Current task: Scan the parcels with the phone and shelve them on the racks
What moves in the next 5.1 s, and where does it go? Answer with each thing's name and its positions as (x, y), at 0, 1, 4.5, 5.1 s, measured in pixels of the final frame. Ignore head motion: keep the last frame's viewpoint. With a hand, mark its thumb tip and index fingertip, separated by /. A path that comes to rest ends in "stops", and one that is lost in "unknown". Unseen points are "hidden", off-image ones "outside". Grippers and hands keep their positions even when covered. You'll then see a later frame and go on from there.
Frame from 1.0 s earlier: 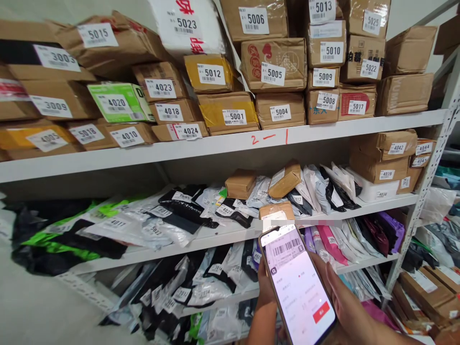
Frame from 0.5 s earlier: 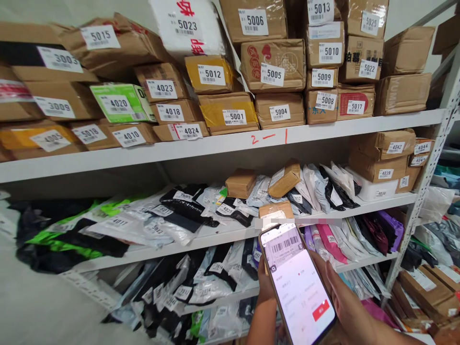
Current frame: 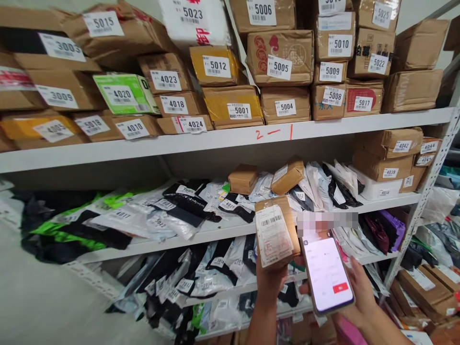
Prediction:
smartphone: (326, 269) (300, 242) (296, 257) (307, 252)
small brown cardboard parcel with white shipping label: (276, 233) (267, 218) hidden (266, 228)
left hand: (268, 247)/(272, 235) (262, 233)/(261, 218) unknown
right hand: (342, 252)/(306, 259) (305, 242)/(292, 238) (297, 285)/(294, 238) (306, 278)/(316, 233)

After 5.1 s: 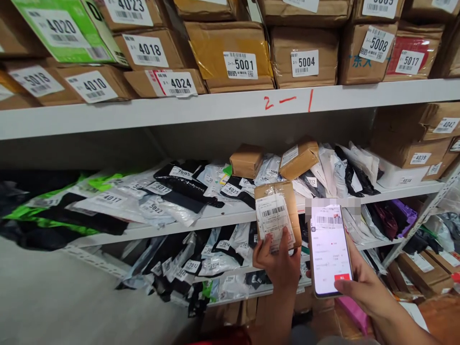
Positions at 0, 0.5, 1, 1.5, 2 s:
right hand: (336, 284)/(335, 225) (330, 284)/(331, 225) (325, 282)/(339, 223) (324, 278)/(325, 228) (327, 263)/(327, 225)

